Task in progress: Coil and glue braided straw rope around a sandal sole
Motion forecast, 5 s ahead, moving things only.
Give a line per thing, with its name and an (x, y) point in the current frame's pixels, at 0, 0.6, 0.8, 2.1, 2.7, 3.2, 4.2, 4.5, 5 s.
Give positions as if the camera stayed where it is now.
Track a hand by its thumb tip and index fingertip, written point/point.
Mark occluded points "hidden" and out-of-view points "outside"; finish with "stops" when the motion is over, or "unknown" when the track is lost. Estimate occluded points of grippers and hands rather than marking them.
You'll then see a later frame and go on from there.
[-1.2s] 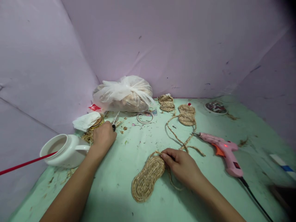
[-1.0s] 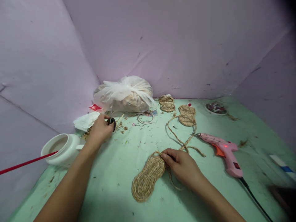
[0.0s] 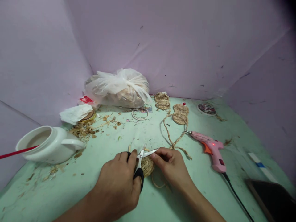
black-handled scissors: (140, 160) (139, 162) (140, 163) (104, 121) (106, 124) stops
coiled straw sandal sole: (146, 167) (144, 170) (145, 170) (137, 173) (141, 168) (142, 169) (130, 147) (140, 154) (149, 165)
pink hot glue gun: (210, 147) (210, 147) (210, 147) (210, 147) (210, 147) (210, 147) (231, 145) (233, 147) (207, 171)
braided straw rope: (171, 143) (172, 144) (172, 145) (178, 137) (170, 139) (170, 131) stops
left hand: (136, 176)/(136, 155) (132, 177)/(137, 156) (131, 177)/(138, 156) (105, 133)/(105, 126) (135, 166)/(130, 156) (134, 177)/(136, 170) (126, 142)/(130, 138) (139, 160)/(141, 150) (140, 168)/(146, 157)
right hand: (151, 154)/(149, 159) (149, 157)/(146, 161) (149, 157)/(147, 162) (162, 150)/(152, 143) (169, 163)/(161, 165) (177, 142)/(173, 141) (217, 155)/(218, 151) (227, 156)/(218, 157) (205, 184)/(194, 173)

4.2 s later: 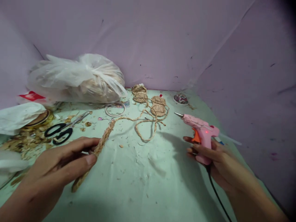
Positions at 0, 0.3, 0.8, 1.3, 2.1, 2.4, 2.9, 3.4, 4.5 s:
coiled straw sandal sole: (95, 155) (111, 160) (124, 171) (127, 172) (125, 172) (124, 170) (122, 170) (119, 168) (116, 166)
pink hot glue gun: (201, 133) (203, 135) (183, 163) (175, 166) (177, 165) (179, 165) (180, 165) (181, 165) (184, 164)
left hand: (88, 150)/(97, 143) (108, 169)/(112, 156) (112, 176)/(119, 162) (115, 177)/(122, 164) (114, 177)/(120, 163) (112, 175)/(119, 162) (111, 174)/(117, 161) (110, 174)/(114, 159) (109, 173)/(112, 159)
right hand: (190, 145)/(191, 140) (198, 145)/(191, 147) (181, 177)/(172, 166) (176, 178)/(171, 180) (176, 177)/(177, 185) (178, 176)/(181, 185) (180, 177)/(182, 183) stops

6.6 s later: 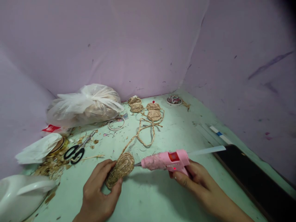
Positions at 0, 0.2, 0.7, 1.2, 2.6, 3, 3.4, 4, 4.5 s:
coiled straw sandal sole: (120, 170) (120, 170) (120, 169) (119, 172) (122, 180) (121, 179) (118, 177) stops
pink hot glue gun: (169, 162) (169, 162) (167, 164) (191, 122) (182, 123) stops
braided straw rope: (143, 133) (143, 133) (143, 133) (143, 133) (149, 134) (152, 134) (157, 139) (156, 140) (158, 140)
left hand: (117, 175)/(115, 164) (117, 175)/(115, 164) (117, 175)/(115, 164) (115, 179)/(114, 167) (113, 191)/(115, 176) (112, 190)/(113, 177) (111, 185)/(111, 174) (112, 185)/(111, 173) (114, 184)/(113, 172)
right hand: (172, 170)/(178, 180) (171, 171)/(178, 180) (170, 172)/(177, 183) (185, 125)/(190, 133) (142, 161)/(134, 167) (147, 166)/(138, 170) (146, 172)/(140, 176) (141, 177)/(135, 181) (143, 186)/(132, 175)

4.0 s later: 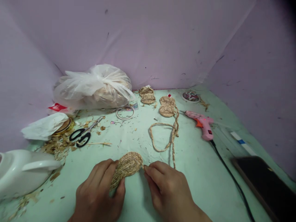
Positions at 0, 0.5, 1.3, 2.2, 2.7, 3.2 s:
coiled straw sandal sole: (126, 168) (126, 168) (129, 167) (127, 164) (127, 164) (125, 179)
left hand: (118, 175)/(118, 163) (120, 175)/(120, 163) (126, 172)/(127, 165) (127, 166)/(123, 157) (126, 167)/(124, 161) (119, 159)/(125, 155)
right hand: (151, 173)/(143, 176) (150, 182)/(139, 168) (148, 188)/(139, 166) (149, 185)/(136, 164) (145, 185)/(132, 166) (152, 177)/(138, 161)

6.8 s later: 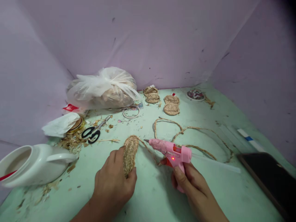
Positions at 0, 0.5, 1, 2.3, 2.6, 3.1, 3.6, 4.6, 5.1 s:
pink hot glue gun: (172, 154) (166, 153) (165, 153) (164, 156) (163, 157) (162, 159) (162, 160) (210, 114) (207, 118)
braided straw rope: (183, 131) (183, 131) (183, 131) (183, 131) (183, 131) (183, 131) (183, 131) (183, 131) (174, 133)
right hand: (173, 167)/(168, 173) (168, 165)/(158, 160) (166, 164)/(158, 159) (165, 166)/(161, 174) (165, 169)/(162, 178) (164, 171)/(164, 183) (163, 173)/(162, 181) (209, 114)/(210, 121) (153, 150)/(147, 153)

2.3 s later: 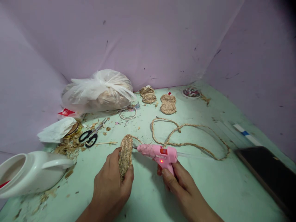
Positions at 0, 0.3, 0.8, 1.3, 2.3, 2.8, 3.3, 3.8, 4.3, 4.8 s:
coiled straw sandal sole: (125, 156) (125, 156) (125, 156) (125, 156) (129, 159) (129, 158) (131, 159) (134, 161) (140, 166) (142, 167)
pink hot glue gun: (160, 156) (160, 157) (159, 160) (159, 161) (205, 112) (201, 115) stops
braided straw rope: (179, 128) (179, 128) (179, 128) (179, 128) (179, 128) (169, 132) (170, 135) (171, 136) (172, 132) (171, 130)
left hand: (126, 163)/(121, 150) (126, 163)/(120, 149) (126, 164)/(120, 149) (126, 163)/(120, 148) (126, 167)/(124, 153) (128, 170)/(126, 155) (129, 171)/(127, 155) (135, 176)/(134, 158) (126, 164)/(135, 158) (130, 169)/(134, 160)
right hand: (162, 166)/(159, 175) (162, 169)/(160, 178) (161, 172)/(162, 183) (161, 173)/(160, 182) (205, 112)/(206, 118) (150, 150)/(145, 154) (148, 164)/(141, 159) (146, 170)/(139, 160) (157, 161)/(148, 162) (152, 161)/(144, 162)

